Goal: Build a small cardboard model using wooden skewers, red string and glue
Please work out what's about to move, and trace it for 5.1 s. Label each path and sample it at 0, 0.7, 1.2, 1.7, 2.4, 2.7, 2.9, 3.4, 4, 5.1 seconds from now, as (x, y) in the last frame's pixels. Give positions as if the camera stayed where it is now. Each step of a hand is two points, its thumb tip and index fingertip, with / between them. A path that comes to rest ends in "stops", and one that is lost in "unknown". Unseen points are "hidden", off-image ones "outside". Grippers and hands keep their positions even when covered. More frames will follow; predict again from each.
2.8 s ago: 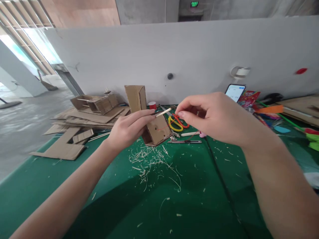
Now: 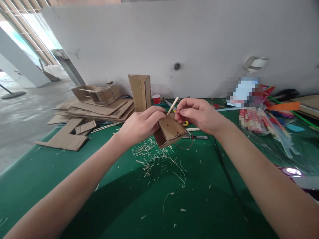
small cardboard box with wooden skewer: (168, 131) (188, 134) (182, 127) (180, 125) (174, 127) (175, 128) (173, 127) (171, 125) (169, 123) (153, 113)
length of red string: (186, 146) hidden hidden hidden (191, 141) (190, 142) (189, 143) (187, 145) (184, 172) (184, 172)
left hand: (157, 121)/(164, 118) (175, 127)/(168, 135) (168, 123)/(160, 132) (165, 121)/(164, 121) (161, 123)/(163, 124) (163, 124)/(166, 122) (162, 120)/(167, 117) (158, 119)/(165, 119) (154, 118)/(163, 117) (148, 105)/(147, 99)
right hand: (178, 112)/(178, 114) (176, 119)/(175, 123) (186, 102)/(182, 100) (185, 102)/(179, 102) (182, 107)/(174, 109) (182, 108)/(175, 110) (184, 104)/(179, 104) (184, 109)/(172, 110) (194, 99)/(187, 107) (183, 121)/(182, 128)

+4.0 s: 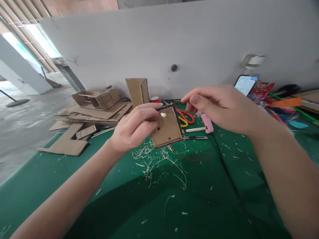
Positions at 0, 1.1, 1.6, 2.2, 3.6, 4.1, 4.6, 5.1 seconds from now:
small cardboard box with wooden skewer: (165, 126) (149, 115) (160, 129) (163, 147) (163, 160) (164, 163) (161, 156) (150, 152)
short thin pointed stick: hidden hidden (167, 124) (163, 141) (159, 152) (169, 137) (181, 115) (184, 124)
left hand: (151, 122)/(159, 121) (144, 109)/(143, 102) (157, 122)/(159, 118) (156, 133)/(161, 133) (156, 143)/(159, 150) (157, 147)/(157, 155) (151, 144)/(142, 151) (147, 139)/(146, 144)
right hand: (188, 102)/(182, 109) (180, 123)/(180, 129) (175, 122)/(176, 129) (170, 132)/(172, 140) (167, 138)/(164, 142) (174, 132)/(174, 134) (192, 109)/(191, 111) (189, 110)/(188, 114)

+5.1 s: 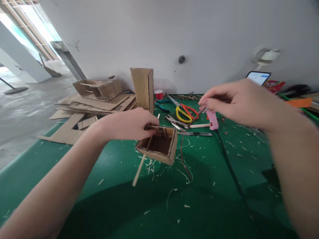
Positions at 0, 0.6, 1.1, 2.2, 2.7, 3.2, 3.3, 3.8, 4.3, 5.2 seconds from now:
small cardboard box with wooden skewer: (158, 144) (151, 128) (155, 136) (162, 149) stops
length of red string: (183, 161) (191, 165) (189, 164) (178, 95) (227, 166) (235, 135) (247, 132) (195, 161) stops
short thin pointed stick: (197, 116) (191, 143) stops
left hand: (153, 131)/(152, 136) (148, 116)/(153, 118) (152, 123)/(155, 128) (162, 77)/(164, 89) unknown
right hand: (202, 101)/(199, 107) (187, 102)/(182, 104) (178, 104)/(179, 102) (194, 108)/(189, 110) (194, 109)/(203, 118) (205, 84)/(198, 100) (205, 86)/(197, 107) (195, 103)/(186, 97) (175, 128)/(178, 130) (175, 131)/(174, 130)

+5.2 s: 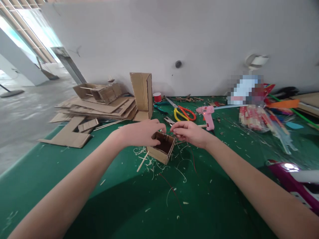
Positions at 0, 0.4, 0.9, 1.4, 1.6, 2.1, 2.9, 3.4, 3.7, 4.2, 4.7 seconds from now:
small cardboard box with wooden skewer: (161, 147) (160, 137) (171, 132) (171, 131) (171, 133) (167, 141) (166, 144) (165, 150) (164, 151) (161, 149) (164, 148)
length of red string: (193, 161) (194, 158) (198, 162) (199, 161) (201, 162) (199, 163) (197, 162) (196, 165) (197, 164) (197, 164) (199, 168)
left hand: (159, 140)/(163, 136) (155, 126)/(162, 128) (155, 131)/(165, 130) (158, 132)/(165, 133) (159, 133)/(166, 134) (161, 136)/(171, 133) (158, 131)/(165, 131) (157, 136)/(162, 140) (162, 141)/(161, 140) (161, 136)/(157, 138) (164, 131)/(163, 134)
right hand: (173, 132)/(172, 131) (172, 123)/(170, 127) (184, 122)/(166, 123) (182, 125)/(176, 133) (181, 126)/(178, 134) (176, 129)/(169, 134) (170, 128)/(166, 136) (173, 139)/(164, 138) (171, 138)/(165, 138) (167, 138)/(163, 135) (164, 136)/(165, 139)

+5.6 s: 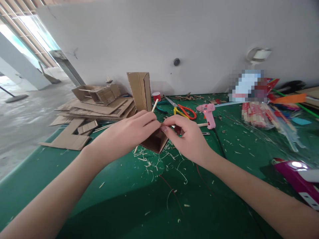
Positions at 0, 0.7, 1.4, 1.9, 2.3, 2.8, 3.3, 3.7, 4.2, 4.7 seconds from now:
small cardboard box with wooden skewer: (156, 139) (164, 150) (154, 170) (155, 171) (154, 158) (155, 133) (153, 134) (153, 135) (154, 136) (155, 138)
length of red string: (198, 172) (199, 168) (199, 166) (200, 167) (200, 173) (202, 175) (199, 173) (199, 174) (199, 175) (174, 188)
left hand: (146, 132)/(157, 132) (163, 141)/(162, 135) (156, 151)/(154, 153) (159, 153)/(156, 157) (159, 139)/(157, 145) (156, 128)/(157, 129) (156, 127)/(158, 130) (156, 127)/(160, 128) (155, 129)/(155, 134) (154, 133)/(150, 141)
right hand: (164, 127)/(161, 129) (166, 129)/(165, 132) (161, 145)/(164, 147) (163, 148)/(165, 151) (161, 145)/(162, 149) (162, 131)/(157, 134) (163, 140)/(155, 140) (161, 139)/(156, 139) (162, 141)/(159, 141) (160, 137)/(160, 139)

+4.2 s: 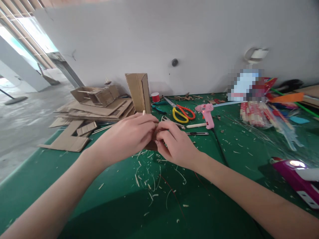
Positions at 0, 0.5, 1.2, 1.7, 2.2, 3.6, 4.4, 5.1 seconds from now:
small cardboard box with wooden skewer: (152, 137) (153, 139) (152, 143) (154, 141) (156, 141) (153, 131) (148, 132) (152, 132)
length of red string: (196, 176) (172, 189) (171, 188) (172, 188) (173, 188) (176, 186) (173, 187) (172, 185)
left hand: (153, 131)/(153, 135) (152, 134)/(148, 142) (152, 137)/(149, 143) (152, 136)/(156, 139) unknown
right hand: (160, 142)/(157, 142) (158, 139)/(158, 140) (156, 139)/(152, 137) (157, 135)/(150, 139) (157, 133)/(153, 138) (163, 132)/(162, 136) (162, 135)/(156, 137) (155, 138)/(154, 143)

